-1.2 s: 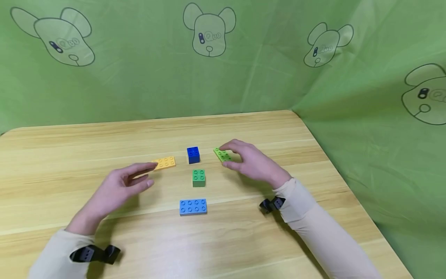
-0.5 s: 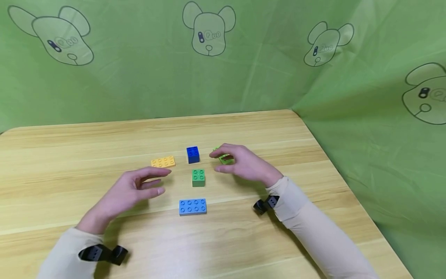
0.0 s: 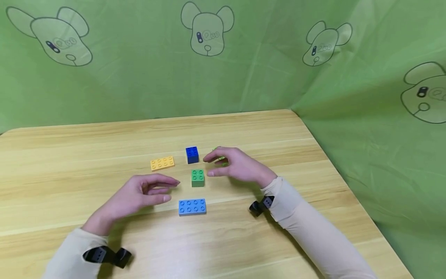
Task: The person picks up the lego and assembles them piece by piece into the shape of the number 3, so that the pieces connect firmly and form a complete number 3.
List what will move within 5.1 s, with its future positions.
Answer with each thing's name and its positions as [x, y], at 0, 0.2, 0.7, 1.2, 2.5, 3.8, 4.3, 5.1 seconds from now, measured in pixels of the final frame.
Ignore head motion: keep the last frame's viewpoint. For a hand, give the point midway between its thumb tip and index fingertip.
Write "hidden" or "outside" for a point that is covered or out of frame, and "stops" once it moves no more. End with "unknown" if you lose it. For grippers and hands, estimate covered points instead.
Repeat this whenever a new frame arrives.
green square brick: [198, 178] [198, 178] [198, 178] [197, 178] [197, 178] [199, 187] [199, 191] [199, 199]
left hand: [185, 188] [188, 190] [194, 196] [199, 201] [201, 206] stops
right hand: [217, 166] [215, 168] [212, 170] [208, 174] [207, 174] [209, 184] [209, 189] [209, 198]

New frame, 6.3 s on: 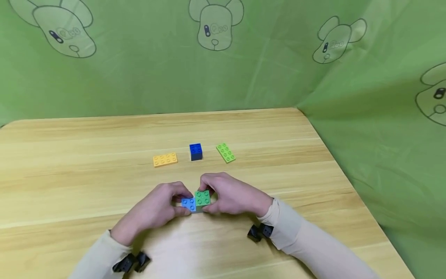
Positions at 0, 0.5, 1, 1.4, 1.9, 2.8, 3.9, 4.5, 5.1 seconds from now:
left hand: [204, 205] [204, 205] [193, 180] [188, 169] [179, 157] [172, 157] [174, 164] [170, 165] [174, 169]

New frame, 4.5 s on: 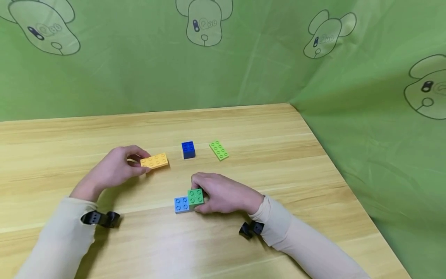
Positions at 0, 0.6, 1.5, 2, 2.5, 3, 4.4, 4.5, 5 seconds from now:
green square brick: [196, 198] [196, 198] [196, 199] [196, 198] [195, 198] [197, 200] [193, 207] [193, 207] hidden
yellow flat plate: [154, 162] [159, 166] [162, 171] [168, 175] [175, 181] [181, 189] [187, 194] stops
left hand: [162, 164] [166, 168] [169, 172] [176, 176] [181, 184] [187, 191] [194, 197] stops

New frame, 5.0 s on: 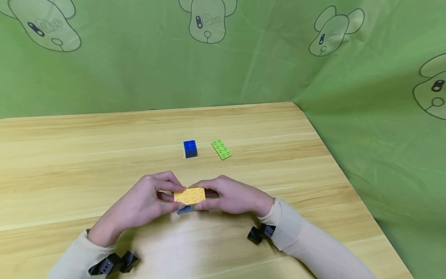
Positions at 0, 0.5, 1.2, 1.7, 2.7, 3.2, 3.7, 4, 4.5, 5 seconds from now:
left hand: [197, 199] [197, 199] [191, 165] [189, 143] [201, 145] [204, 147] [202, 146] [201, 149] [201, 151] [199, 154]

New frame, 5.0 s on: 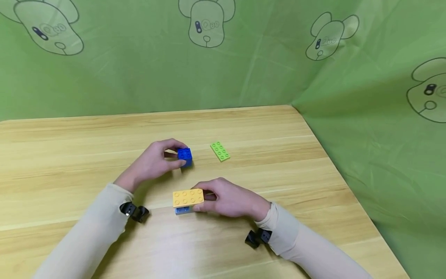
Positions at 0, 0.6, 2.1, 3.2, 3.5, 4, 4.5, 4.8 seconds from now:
dark blue square brick: [185, 157] [185, 161] [189, 168] [189, 178] [193, 184] [196, 189] stops
left hand: [198, 155] [199, 159] [202, 169] [203, 178] [206, 183] [211, 188] [211, 190] [210, 192]

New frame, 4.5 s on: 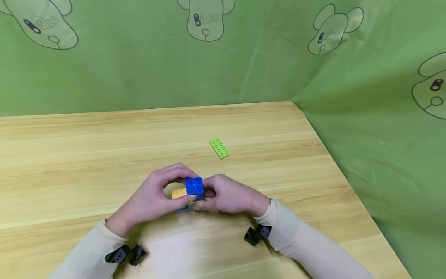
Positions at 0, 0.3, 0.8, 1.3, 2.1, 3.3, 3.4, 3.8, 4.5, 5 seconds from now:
lime green flat plate: [220, 148] [220, 148] [220, 148] [220, 148] [220, 148] [221, 148] [220, 148] [222, 149] [213, 150] [202, 156]
left hand: [210, 189] [210, 191] [209, 192] [209, 192] [209, 150] [230, 144] [230, 144] [229, 148] [220, 149] [209, 155]

